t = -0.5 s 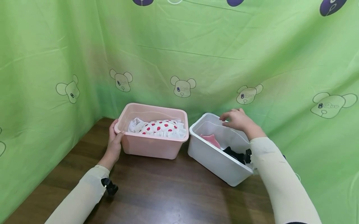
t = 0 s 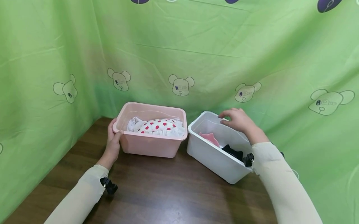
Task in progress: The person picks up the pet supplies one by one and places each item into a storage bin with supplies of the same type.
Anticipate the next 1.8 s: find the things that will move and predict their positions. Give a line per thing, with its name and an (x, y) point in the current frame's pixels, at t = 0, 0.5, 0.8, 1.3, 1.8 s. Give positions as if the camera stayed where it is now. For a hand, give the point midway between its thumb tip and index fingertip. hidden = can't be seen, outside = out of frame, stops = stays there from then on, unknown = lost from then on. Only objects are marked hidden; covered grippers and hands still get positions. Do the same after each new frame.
right hand: (229, 120) (231, 123) (233, 125) (234, 132) (235, 141)

